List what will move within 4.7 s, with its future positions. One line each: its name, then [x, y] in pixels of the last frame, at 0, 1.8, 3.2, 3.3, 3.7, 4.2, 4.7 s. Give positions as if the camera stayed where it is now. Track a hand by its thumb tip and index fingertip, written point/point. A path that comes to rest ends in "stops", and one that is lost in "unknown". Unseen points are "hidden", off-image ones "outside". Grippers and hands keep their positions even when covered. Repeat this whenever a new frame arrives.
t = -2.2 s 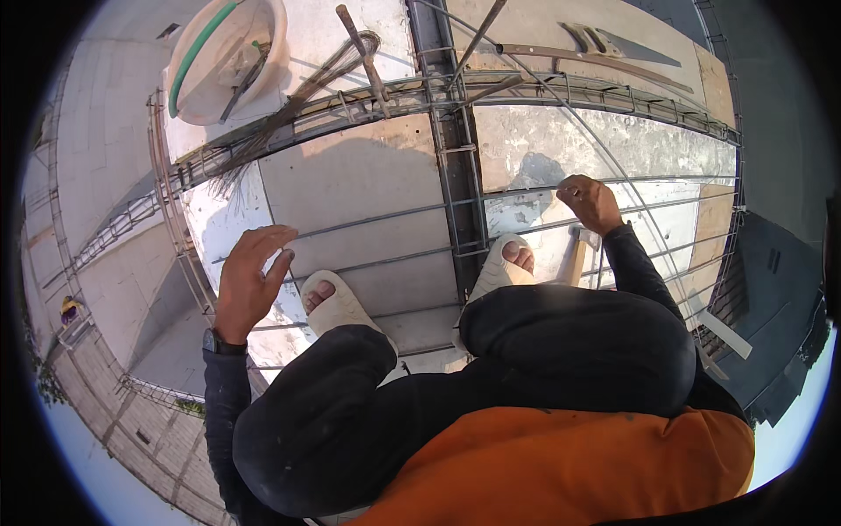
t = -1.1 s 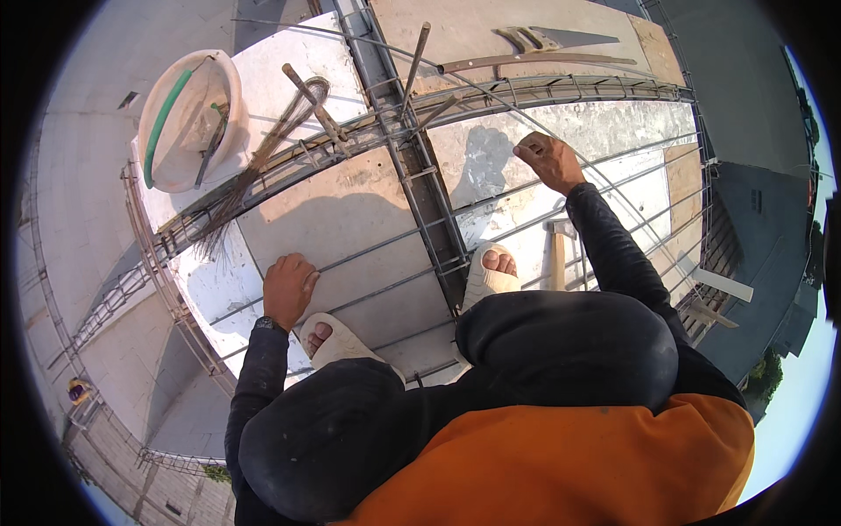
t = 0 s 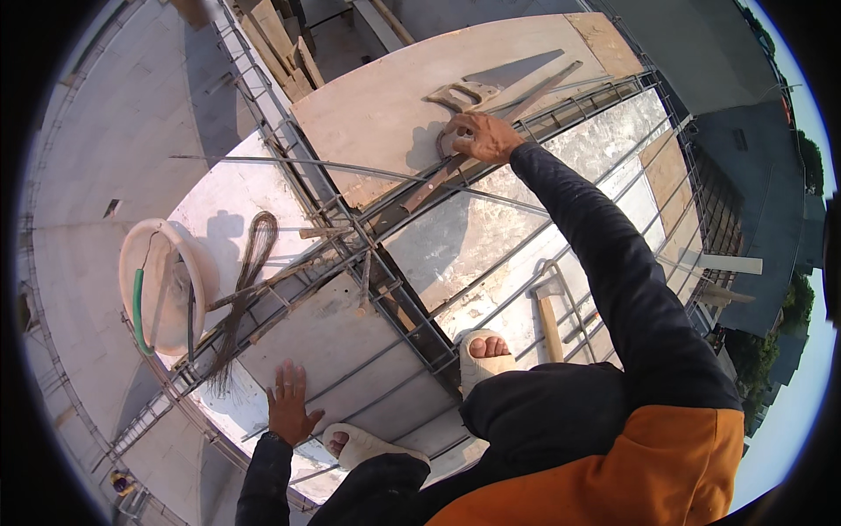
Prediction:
long thin steel rebar rod: [427, 320] [427, 320] [370, 326] [369, 327] [403, 301] [415, 300] [410, 311]
rusty pipe rebar bender: [493, 128] [498, 174] stops

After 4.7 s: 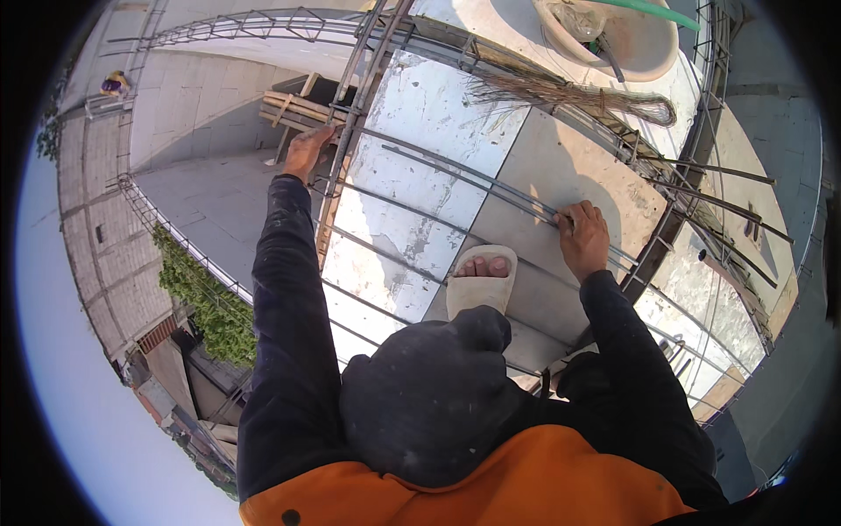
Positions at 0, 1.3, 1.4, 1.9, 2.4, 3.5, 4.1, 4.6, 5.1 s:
long thin steel rebar rod: [726, 299] [726, 299] [726, 299] [726, 299] [726, 299] [726, 299] [726, 299] [726, 287] [726, 276]
long thin steel rebar rod: [611, 255] [612, 237] [615, 237] [617, 240] [610, 244] [609, 256] [599, 246] [596, 248] [614, 257]
left hand: [320, 135]/[322, 139] [318, 145]/[324, 142] [321, 147]/[325, 145] [322, 150]/[326, 151] [307, 147]/[306, 140] [307, 152]/[304, 145] [303, 147]/[299, 140] [322, 141]/[308, 119] [395, 117]/[394, 89]
right hand: [553, 218]/[557, 216] [557, 215]/[556, 206] [560, 214]/[558, 204] [560, 216]/[556, 207] [547, 222]/[544, 207] [549, 235]/[552, 222] [543, 233]/[551, 217] [701, 299]/[702, 297] [704, 217]/[710, 212]

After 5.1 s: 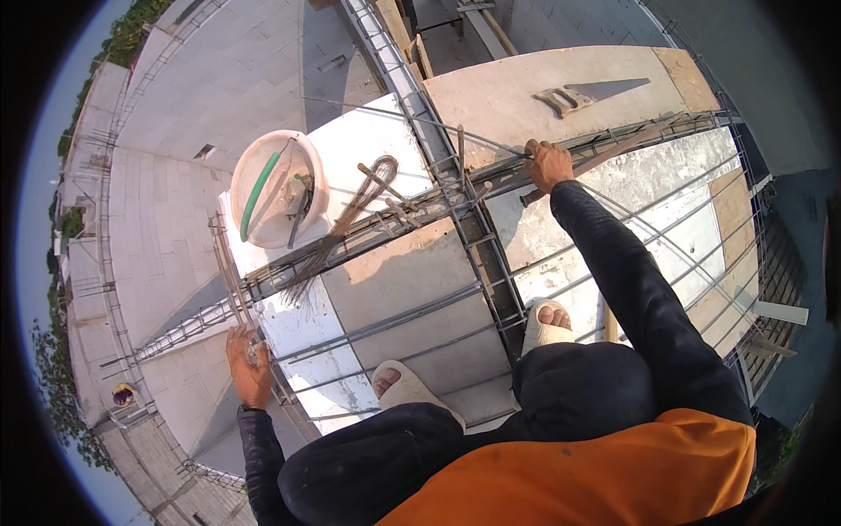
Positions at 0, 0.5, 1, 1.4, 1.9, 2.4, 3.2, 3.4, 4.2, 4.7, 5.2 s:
long thin steel rebar rod: [578, 183] [602, 192] [622, 199] [653, 203] [614, 213] [645, 220] [656, 237] [657, 239] [642, 219] [628, 168] [658, 175]
rusty pipe rebar bender: [591, 162] [591, 162] [591, 162] [591, 162] [591, 162] [660, 201] [729, 257] [731, 279] [725, 303] [618, 270] [632, 252]
left hand: [261, 346]/[251, 333] [283, 291]/[284, 278] [480, 207]/[513, 182] [522, 142]/[517, 130] [522, 171]/[503, 171] [526, 163]/[511, 162] [535, 180]/[515, 176] [526, 183]/[511, 177] [555, 169]/[526, 155] [579, 122]/[564, 95] [580, 119]/[574, 83]
right hand: [529, 162]/[531, 150] [530, 157]/[531, 155] [543, 158]/[544, 160] [572, 159]/[567, 163] [607, 187]/[633, 156] [679, 190]/[672, 184] [730, 243]/[728, 237] [733, 268]/[729, 259] [703, 325]/[700, 325] [637, 393]/[626, 400] [630, 359]/[634, 368]

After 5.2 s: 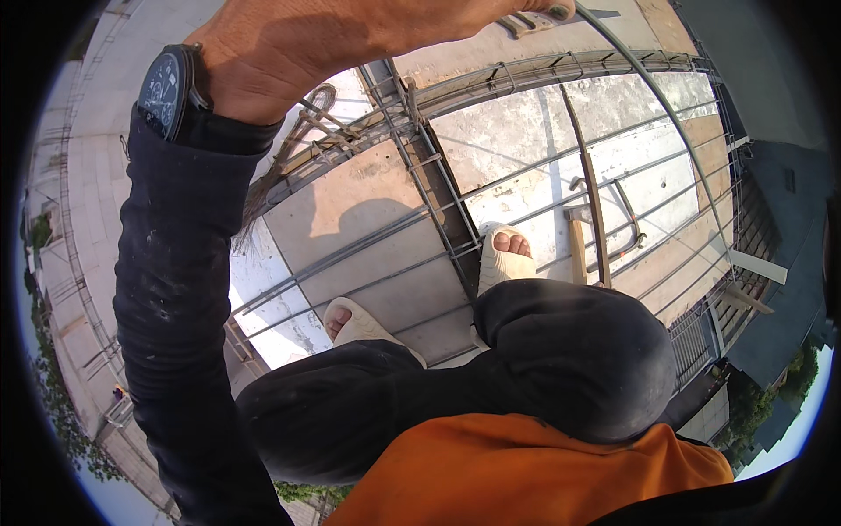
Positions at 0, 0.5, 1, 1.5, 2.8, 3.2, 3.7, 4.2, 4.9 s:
long thin steel rebar rod: [598, 26] [387, 138] [340, 254] [353, 234] [355, 255] [347, 255] [318, 254] [318, 221] [404, 310]
rusty pipe rebar bender: [589, 178] [571, 169] [573, 170] [550, 174] stops
left hand: outside [275, 174]/[194, 121] [276, 265]/[211, 252] [252, 254]/[203, 251] [240, 324]/[226, 324] [232, 339]/[224, 340] [223, 341]/[210, 342] [217, 338]/[209, 339] [292, 344]/[282, 343]
right hand: [592, 292]/[597, 302] [588, 275]/[598, 283] [601, 257]/[608, 257] [657, 209]/[642, 199] [512, 168]/[479, 174] [570, 151]/[549, 154] [583, 89]/[572, 94] [515, 78]/[504, 88] [551, 222]/[568, 227]

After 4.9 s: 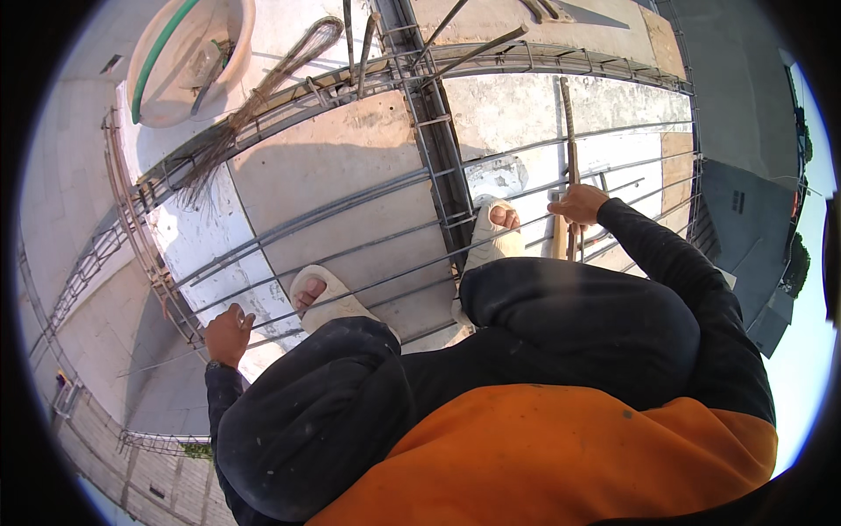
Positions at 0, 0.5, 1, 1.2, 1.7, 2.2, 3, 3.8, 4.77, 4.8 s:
long thin steel rebar rod: [388, 279] [412, 246] stops
wooden-handled hatchet: [560, 237] [560, 237] [560, 237] [560, 237] [567, 234] [576, 226] [598, 187] [542, 132] [560, 161] [563, 163]
left hand: [251, 313]/[239, 312] [278, 240]/[268, 228] [275, 240]/[269, 229] [275, 248]/[272, 224] [363, 206]/[375, 165] [388, 199]/[396, 173] [395, 194]/[408, 154] stops
right hand: [549, 206]/[561, 213] [480, 166]/[479, 154] [481, 167]/[485, 155] [527, 142]/[531, 134] [548, 242]/[566, 234] [560, 235]/[576, 221] [581, 199]/[587, 185] [511, 160]/[512, 151] [519, 177]/[521, 172] [523, 182]/[525, 177]

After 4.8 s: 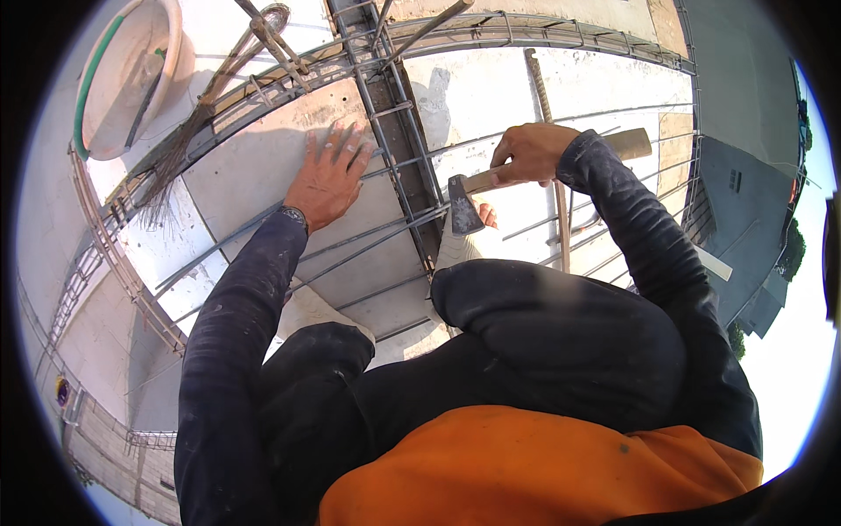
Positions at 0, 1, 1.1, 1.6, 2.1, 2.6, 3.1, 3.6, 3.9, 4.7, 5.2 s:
wooden-handled hatchet: [539, 164] [520, 134] [519, 151] [521, 141] [507, 124] [511, 128] [513, 124] [510, 122] [514, 118] [502, 115] [567, 160]
left hand: [356, 182]/[367, 144] [358, 179]/[368, 142] [358, 181]/[367, 144] [371, 168]/[369, 112] [366, 169]/[368, 125] [354, 169]/[365, 132] [355, 168]/[364, 132] [352, 164]/[363, 132] [350, 159]/[357, 129] [348, 166]/[362, 132] [348, 181]/[360, 128]
right hand: [498, 174]/[503, 166] [477, 158]/[485, 152] [478, 172]/[483, 163] [491, 172]/[494, 158] [475, 147]/[478, 136] [479, 148]/[481, 136] [474, 149]/[475, 133] [474, 140]/[477, 126] [470, 129]/[476, 116] [475, 139]/[475, 127] [527, 160]/[525, 139]

